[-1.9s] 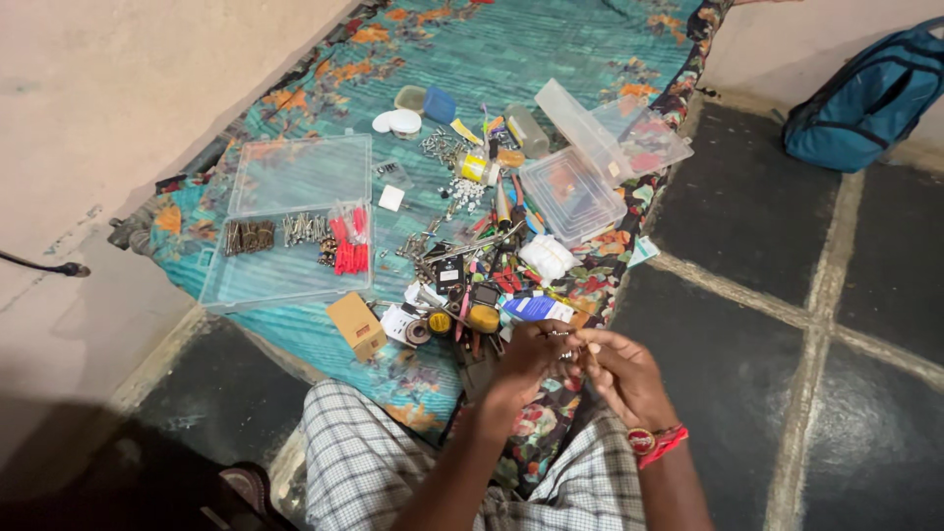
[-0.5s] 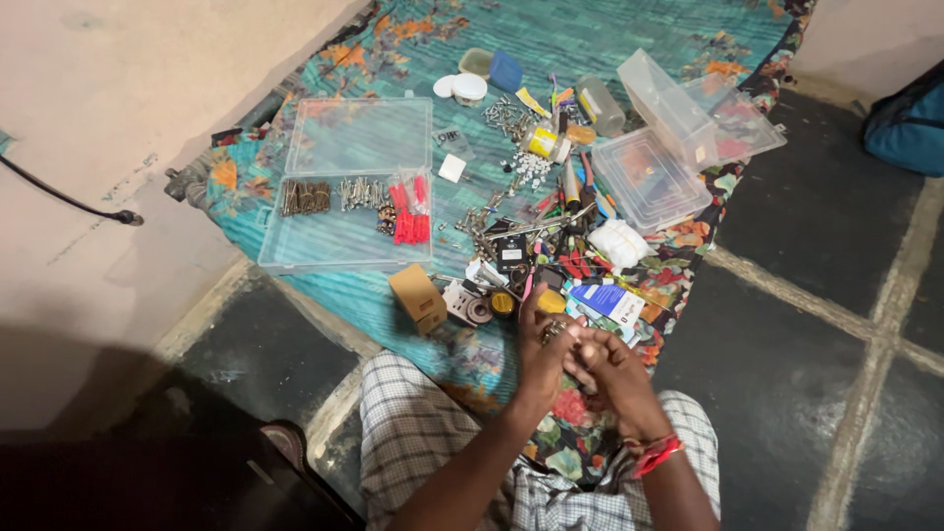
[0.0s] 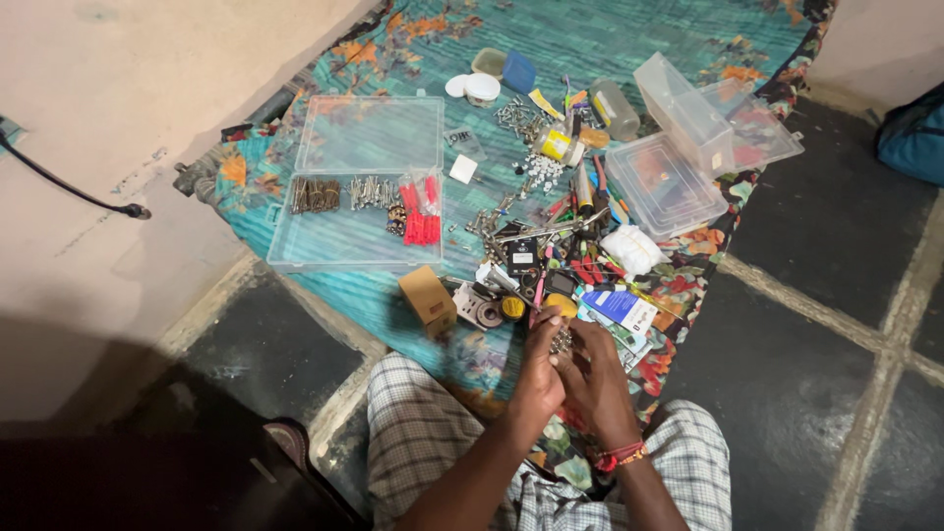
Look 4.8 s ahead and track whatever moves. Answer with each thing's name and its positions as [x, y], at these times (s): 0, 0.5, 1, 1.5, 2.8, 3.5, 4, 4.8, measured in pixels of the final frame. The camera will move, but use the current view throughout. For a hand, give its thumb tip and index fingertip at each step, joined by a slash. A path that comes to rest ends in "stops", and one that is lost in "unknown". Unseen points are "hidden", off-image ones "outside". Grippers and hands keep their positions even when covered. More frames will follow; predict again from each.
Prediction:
left hand: [553, 322]/[553, 311] [546, 316]/[550, 308] [545, 312]/[549, 306] [541, 311]/[552, 305] [549, 313]/[561, 303] [547, 313]/[568, 308] stops
right hand: [557, 359]/[572, 321] [552, 353]/[559, 312] [547, 354]/[558, 310] [547, 350]/[556, 310] [552, 344]/[562, 308] [560, 348]/[571, 316] stops

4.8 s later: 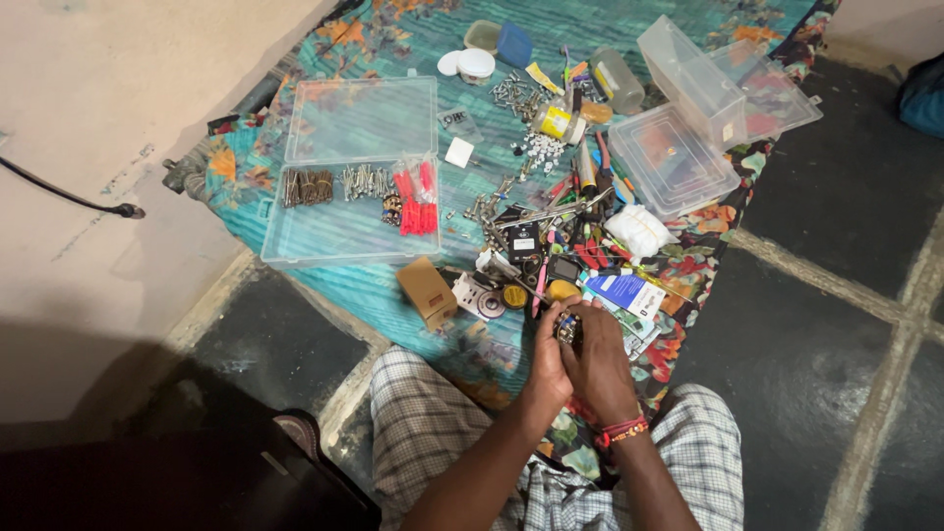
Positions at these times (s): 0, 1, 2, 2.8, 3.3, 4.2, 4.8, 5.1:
bunch of small metal connectors: [568, 327] [562, 328] [525, 318] [533, 307] [483, 277] [347, 208] [359, 213] [370, 212]
left hand: [555, 304]/[575, 299] [541, 301]/[574, 294] [511, 298]/[536, 289] [503, 290]/[527, 274] [462, 280]/[466, 268] [338, 207]/[346, 213] [356, 210]/[359, 215] [357, 212]/[358, 219]
right hand: [562, 342]/[575, 306] [564, 353]/[577, 304] [550, 317]/[553, 298] [521, 323]/[529, 288] [479, 294]/[480, 263] [341, 219]/[346, 196] [356, 223]/[352, 208] [365, 220]/[354, 196]

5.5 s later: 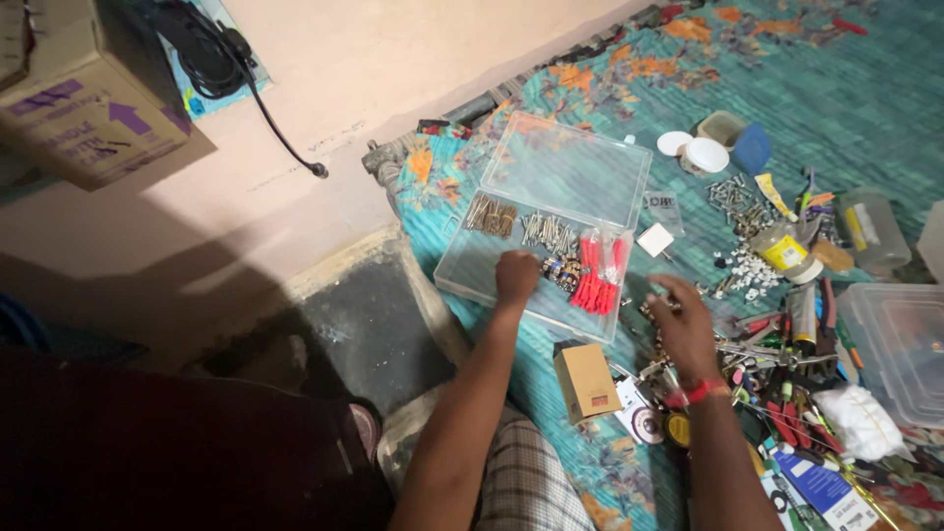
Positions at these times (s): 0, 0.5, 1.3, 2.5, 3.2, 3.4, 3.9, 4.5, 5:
black phone battery with white label: [706, 366] [706, 366] [706, 366] [706, 366] [706, 366] [706, 366] [711, 365] [800, 466] [806, 491]
long slim steel wrench: [755, 351] [755, 351] [755, 351] [750, 346] [734, 423] [729, 450] [713, 528] stops
left hand: [532, 253]/[533, 262] [608, 310]/[616, 305] [674, 376]/[674, 363] [661, 359]/[651, 336] [665, 355]/[660, 335] [665, 358]/[662, 340] [664, 356]/[663, 339] [672, 370]/[679, 360] [656, 351]/[654, 338]
right hand: [652, 301]/[651, 280] [714, 412]/[707, 397] [735, 410]/[730, 404] [689, 366]/[696, 360] [773, 436]/[777, 424] [689, 495]/[698, 496] [702, 381]/[732, 364] [781, 488]/[835, 478] [723, 390]/[722, 380]

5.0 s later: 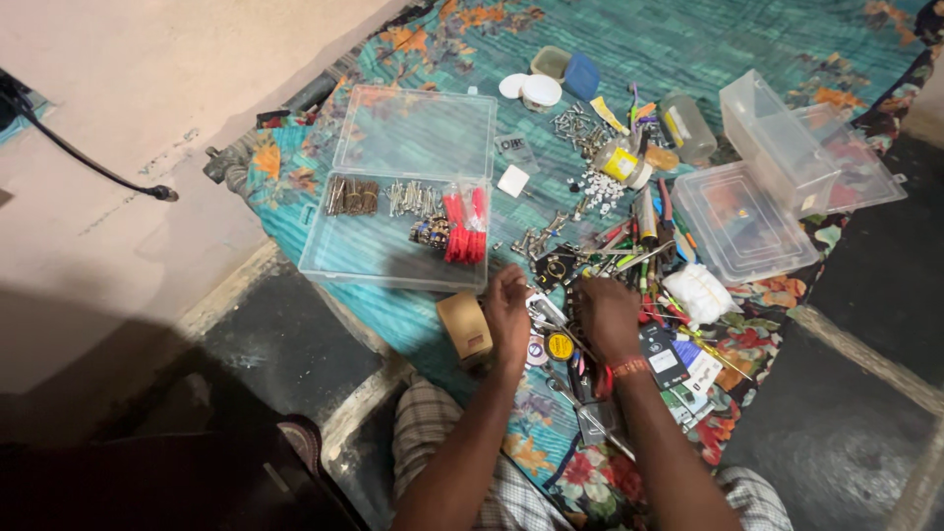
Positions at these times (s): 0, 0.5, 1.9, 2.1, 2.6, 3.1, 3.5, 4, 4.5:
small handful of dark metal plugs: hidden [537, 282] [522, 288] [523, 289] [534, 299] [527, 298] [524, 294] [527, 297] [549, 310]
left hand: [521, 283]/[518, 272] [534, 284]/[532, 270] [519, 283]/[522, 272] [521, 285]/[522, 273] [532, 295]/[538, 282] [516, 284]/[527, 278] [524, 292]/[523, 280] [524, 286]/[529, 280] [539, 289]/[555, 289]
right hand: [581, 299]/[580, 291] [557, 280]/[558, 272] [559, 289]/[551, 281] [556, 298]/[551, 290] [539, 300]/[542, 291] [577, 284]/[578, 281] [551, 268]/[546, 255] [557, 288]/[560, 279] [595, 295]/[595, 285]

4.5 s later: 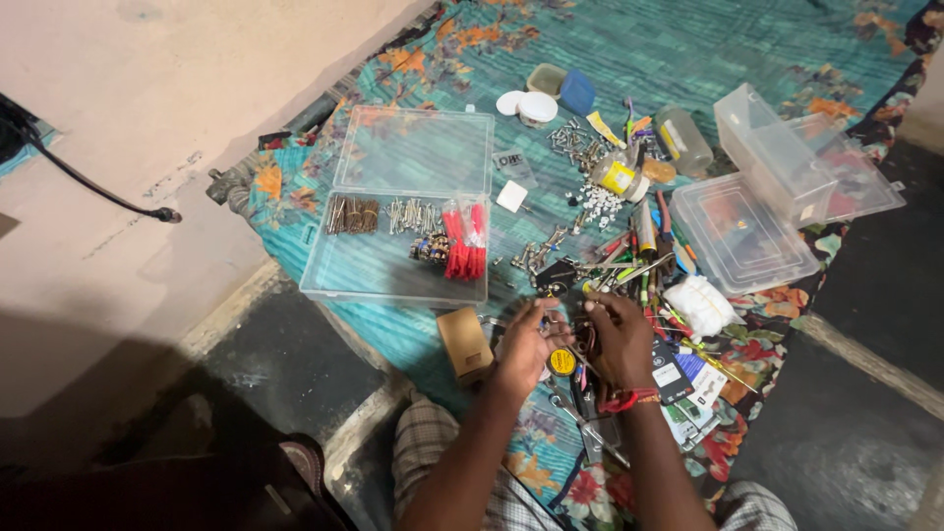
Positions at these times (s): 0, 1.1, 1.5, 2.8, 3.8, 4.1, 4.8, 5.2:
small handful of dark metal plugs: [547, 322] [513, 310] [530, 319] [544, 329] [544, 335] [545, 334] [560, 339] [547, 334]
left hand: [537, 301]/[553, 301] [494, 294]/[507, 287] [513, 302]/[528, 296] [525, 303]/[550, 314] [533, 306]/[550, 318] [536, 304]/[551, 318] [553, 308]/[565, 320] [537, 301]/[555, 317]
right hand: [592, 306]/[592, 296] [540, 295]/[543, 287] [559, 303]/[565, 301] [613, 324]/[615, 316] [589, 386]/[590, 366] [597, 389]/[598, 362] [583, 346]/[589, 327] [583, 376]/[585, 344]

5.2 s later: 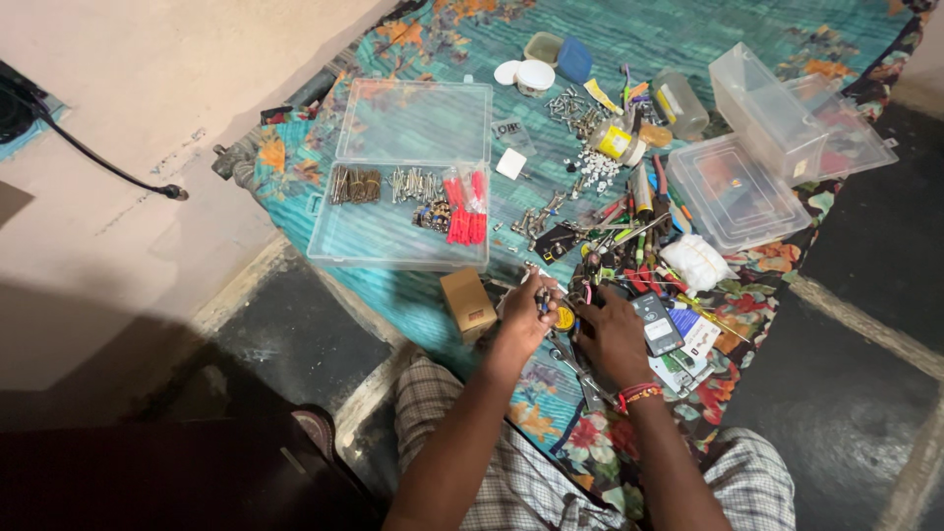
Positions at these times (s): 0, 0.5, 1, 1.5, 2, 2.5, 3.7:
small handful of dark metal plugs: [543, 301] [557, 308] [593, 329] [590, 336] [588, 340] hidden hidden
left hand: [533, 269]/[551, 284] [548, 278]/[563, 292] [591, 303]/[610, 315] [583, 296]/[602, 314] [578, 301]/[597, 313] [592, 307]/[610, 317] [595, 304]/[611, 319]
right hand: [578, 339]/[579, 308] [580, 336]/[581, 306] [592, 341]/[601, 313] [587, 353]/[595, 318] [583, 360]/[590, 303] [585, 353]/[589, 301] [601, 335]/[606, 324]

